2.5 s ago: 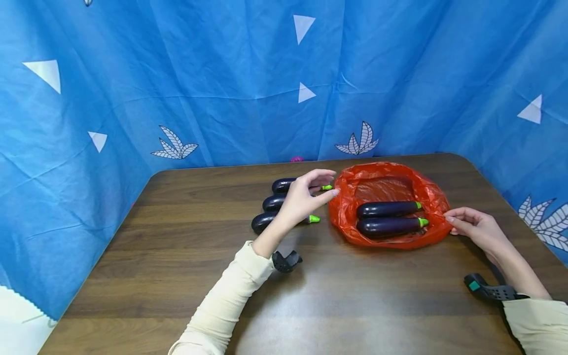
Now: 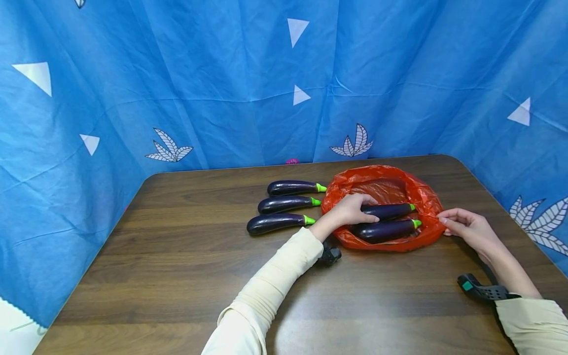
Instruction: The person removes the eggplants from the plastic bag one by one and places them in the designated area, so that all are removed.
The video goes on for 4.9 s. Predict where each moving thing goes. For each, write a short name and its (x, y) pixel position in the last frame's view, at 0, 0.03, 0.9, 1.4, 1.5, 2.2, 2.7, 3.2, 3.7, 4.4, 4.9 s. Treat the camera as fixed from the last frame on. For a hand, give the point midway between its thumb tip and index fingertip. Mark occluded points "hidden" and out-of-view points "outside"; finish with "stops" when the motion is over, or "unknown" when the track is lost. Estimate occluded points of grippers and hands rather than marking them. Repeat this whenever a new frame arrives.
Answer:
purple eggplant with green stem: (383, 211) (384, 211) (381, 206) (369, 206) (367, 206) (332, 210) (304, 215) (286, 231) (277, 242) (275, 242) (273, 239)
left hand: (380, 213) (380, 212) (374, 200) (361, 200) (358, 201) (323, 204) (292, 212) (272, 227) (266, 240) (263, 240) (261, 237)

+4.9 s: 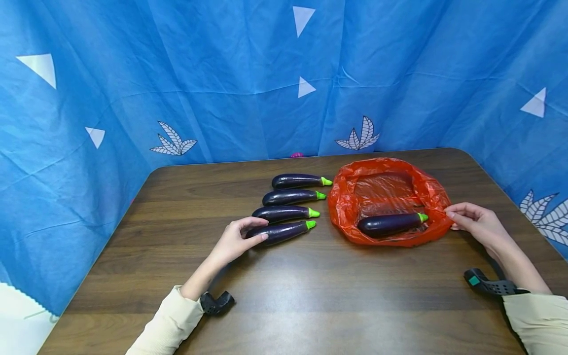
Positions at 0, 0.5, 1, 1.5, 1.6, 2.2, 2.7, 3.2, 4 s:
left hand: (265, 231) (257, 231) (252, 221) (289, 211) (298, 209) (365, 207) (394, 206) (392, 214) (388, 226)

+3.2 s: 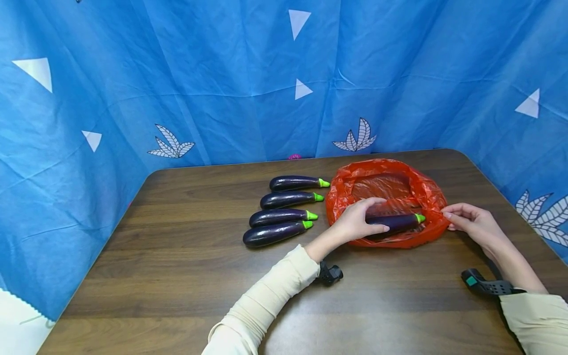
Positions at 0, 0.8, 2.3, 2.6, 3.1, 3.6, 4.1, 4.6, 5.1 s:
purple eggplant with green stem: (390, 224) (389, 224) (381, 213) (378, 213) (357, 216) (331, 221) (312, 231) (296, 242) (284, 247)
left hand: (389, 215) (386, 227) (376, 212) (372, 211) (350, 214) (324, 220) (302, 230) (285, 244) (273, 248)

